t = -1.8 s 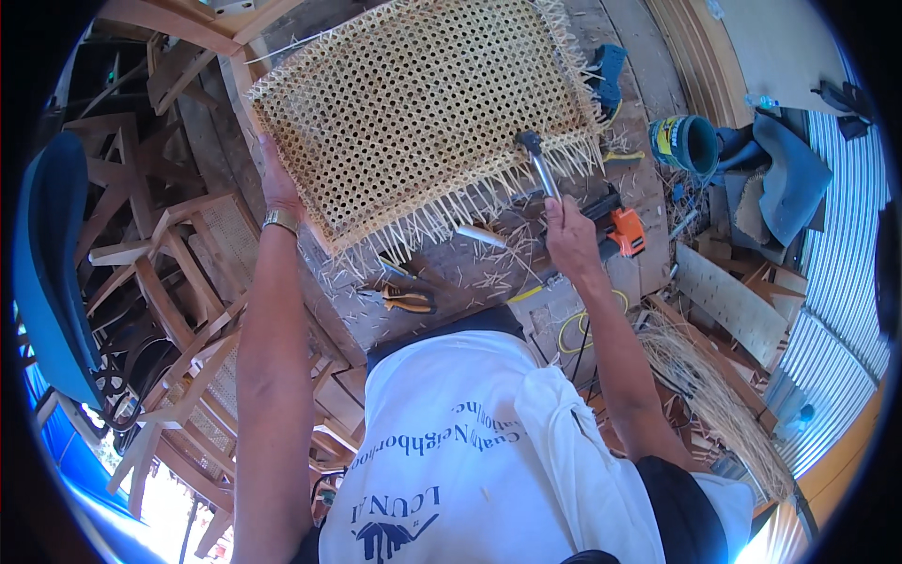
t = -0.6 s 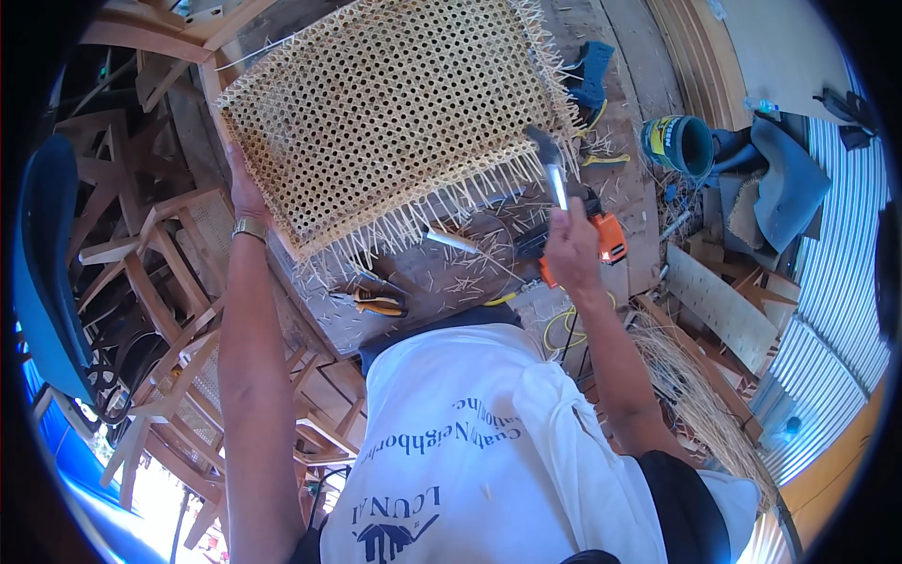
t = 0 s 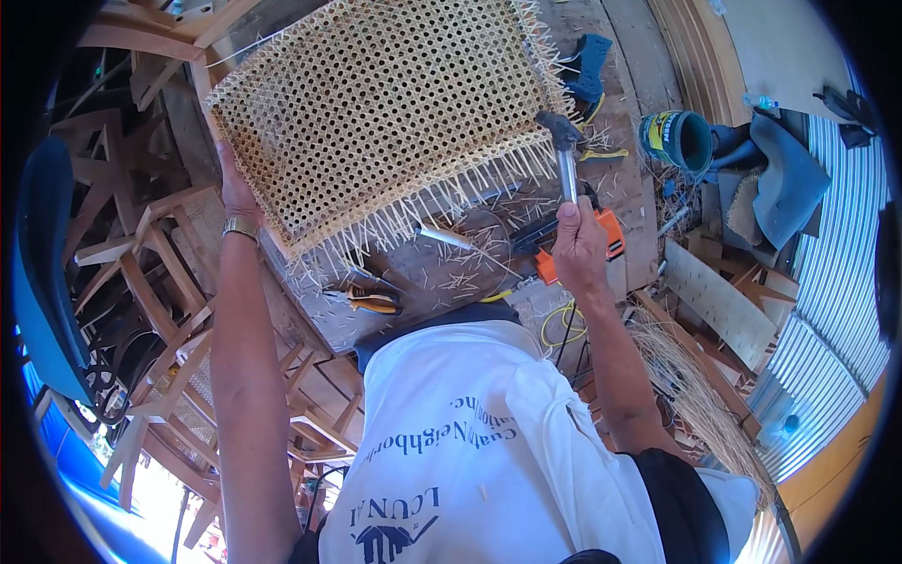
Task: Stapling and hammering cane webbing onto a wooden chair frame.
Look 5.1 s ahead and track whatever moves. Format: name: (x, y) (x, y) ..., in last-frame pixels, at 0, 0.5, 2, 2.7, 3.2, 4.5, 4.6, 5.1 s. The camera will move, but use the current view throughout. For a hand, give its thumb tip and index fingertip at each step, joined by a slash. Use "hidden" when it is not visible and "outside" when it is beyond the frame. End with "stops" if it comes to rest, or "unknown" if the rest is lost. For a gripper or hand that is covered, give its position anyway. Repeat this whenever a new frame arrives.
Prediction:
hammer with metal shaft: (567, 169) (546, 168) (576, 127) (584, 108) (501, 234) (427, 246) stops
wooden chair frame with cane webbing: (381, 121) (384, 121) (377, 103) (383, 105) (381, 103) (370, 89) stops
left hand: (221, 140)/(247, 136) (221, 144)/(248, 139) (225, 146)/(245, 143) (222, 146)/(244, 141) (223, 148)/(250, 144) (239, 126)/(282, 109) (240, 128)/(282, 113) (239, 132)/(273, 122)
right hand: (563, 203)/(567, 220) (557, 198)/(563, 214) (587, 164)/(587, 171) (587, 148)/(586, 165) (523, 251)/(534, 258) (426, 267)/(462, 245) stops

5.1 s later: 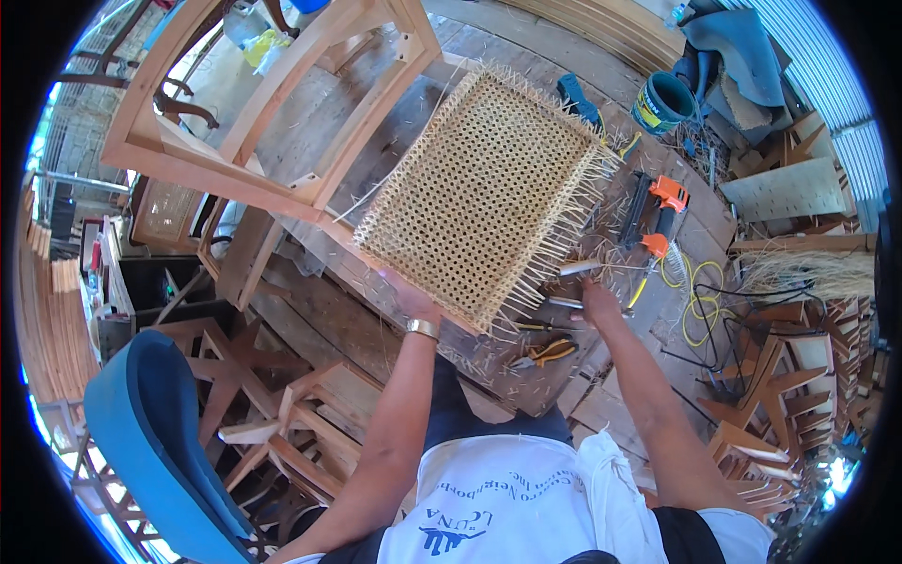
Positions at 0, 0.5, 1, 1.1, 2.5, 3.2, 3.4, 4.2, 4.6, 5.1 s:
hammer with metal shaft: (565, 302) (579, 306) (574, 309) (568, 309) (602, 316) (584, 163) (575, 162) (577, 154) (569, 153) (561, 145)
left hand: (380, 269)/(397, 260) (384, 206)/(391, 213) (405, 89)/(376, 101) (399, 92)/(368, 102) (439, 66)/(415, 66) stops
right hand: (574, 319)/(589, 284) (585, 325)/(599, 291) (582, 327)/(596, 291) (579, 326)/(593, 291) (575, 321)/(564, 317) (558, 186)/(577, 183) (554, 186)/(576, 178) (560, 179)/(577, 168) (554, 176)/(571, 168) (549, 168)/(565, 158)

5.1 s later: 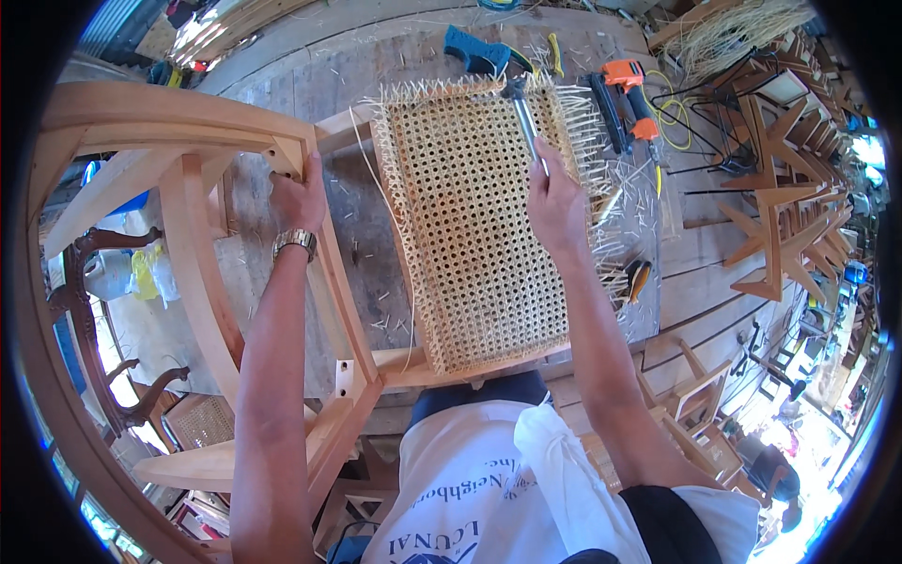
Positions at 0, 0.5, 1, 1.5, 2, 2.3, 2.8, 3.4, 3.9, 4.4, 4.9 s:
hammer with metal shaft: (527, 127) (533, 121) (508, 225) (596, 204) (629, 221) stops
orange pneumatic staple gun with yellow hose: (624, 102) (624, 102) (624, 102) (624, 102) (624, 102) (623, 99) (656, 121) (657, 130) (711, 293) (652, 370) (604, 429)
wooden chair frame with cane webbing: (454, 227) (459, 225) (467, 221) (458, 219) (450, 229) (456, 230) (467, 225) (470, 225) (482, 225) (466, 222) (462, 216)
left hand: (316, 151)/(288, 168) (318, 148)/(291, 167) (317, 148)/(293, 164) (305, 156)/(285, 169) (299, 162)/(288, 169) (304, 158)/(284, 166) (310, 153)/(288, 166) (312, 146)/(294, 163) (320, 141)/(289, 165) stops
right hand: (537, 161)/(541, 136) (538, 164)/(544, 135) (526, 255)/(524, 261) (603, 243)/(613, 246) (646, 165)/(659, 159) (625, 106)/(636, 98) (657, 143)/(658, 125) (661, 167)/(669, 153) (688, 291)/(703, 290) (633, 370)/(646, 372) (588, 426)/(598, 428)

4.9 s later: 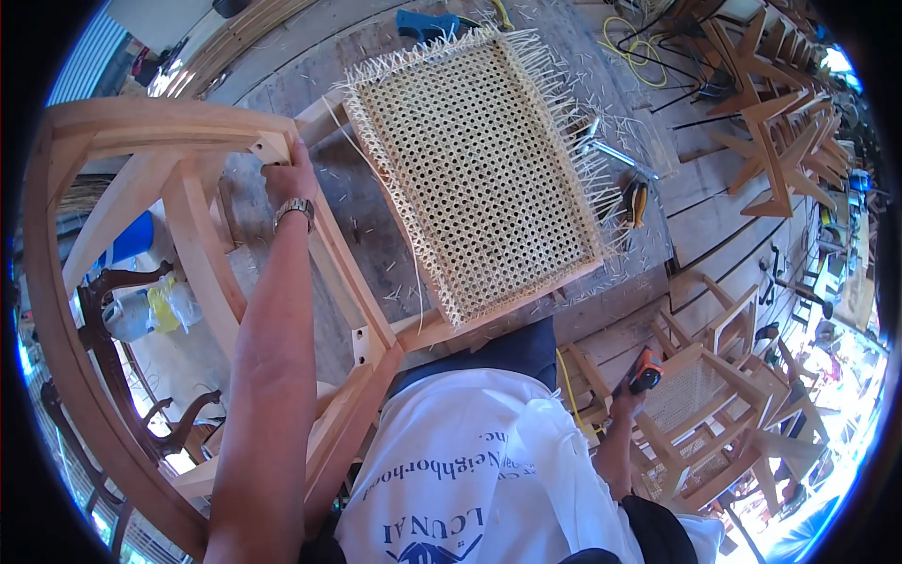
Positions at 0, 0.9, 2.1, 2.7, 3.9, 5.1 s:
orange pneumatic staple gun with yellow hose: (643, 374) (705, 356) (661, 359) (838, 353) (501, 41) (454, 37)
right hand: (627, 376)/(638, 377) (687, 346)/(692, 350) (643, 352)/(653, 359) (818, 349)/(828, 347) (520, 84)/(527, 83) (484, 70)/(495, 69)

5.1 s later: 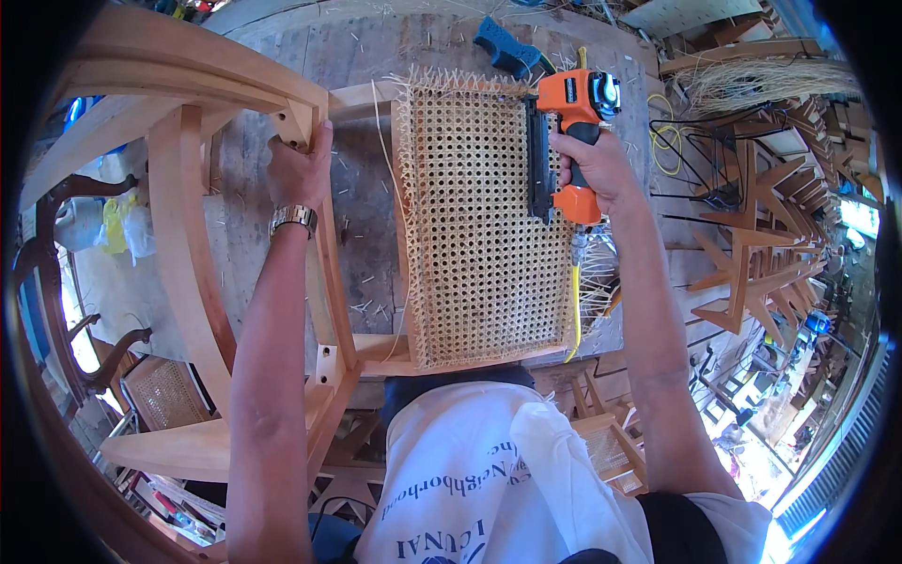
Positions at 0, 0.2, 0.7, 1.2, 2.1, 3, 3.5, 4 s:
orange pneumatic staple gun with yellow hose: (569, 131) (564, 132) (560, 131) (556, 129) (545, 119) (575, 135) (582, 138) (589, 132)
right hand: (550, 138)/(559, 141) (547, 139)/(554, 143) (542, 139)/(550, 143) (539, 138)/(547, 141) (528, 140)/(535, 142) (553, 141)/(560, 143) (563, 147)/(569, 147) (568, 138)/(573, 136)

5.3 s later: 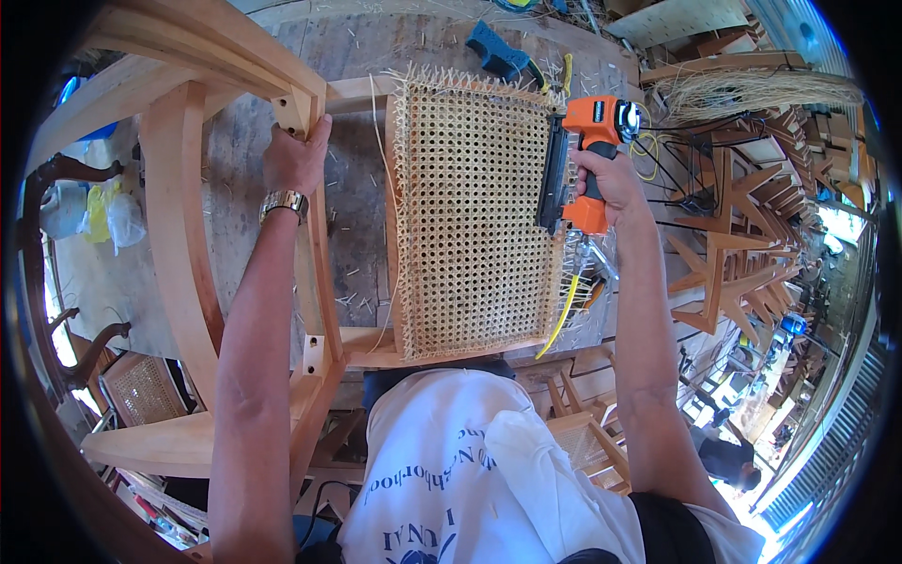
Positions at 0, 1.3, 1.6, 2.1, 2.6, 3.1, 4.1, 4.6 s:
hammer with metal shaft: (598, 257) (598, 257) (598, 257) (598, 257) (598, 257) (598, 257) (620, 196) (577, 153)
orange pneumatic staple gun with yellow hose: (589, 148) (548, 139) (628, 190) (653, 202) (641, 180) (610, 165) (624, 173) (624, 173)
wooden chair frame with cane webbing: (455, 219) (454, 218) (457, 217) (448, 217) (441, 217) stops
right hand: (573, 154)/(575, 153) (538, 148)/(542, 142) (620, 190)/(620, 184) (644, 196)/(649, 197) (630, 196)/(646, 180) (596, 189)/(608, 156) (592, 219)/(585, 210) (557, 178)/(558, 174)

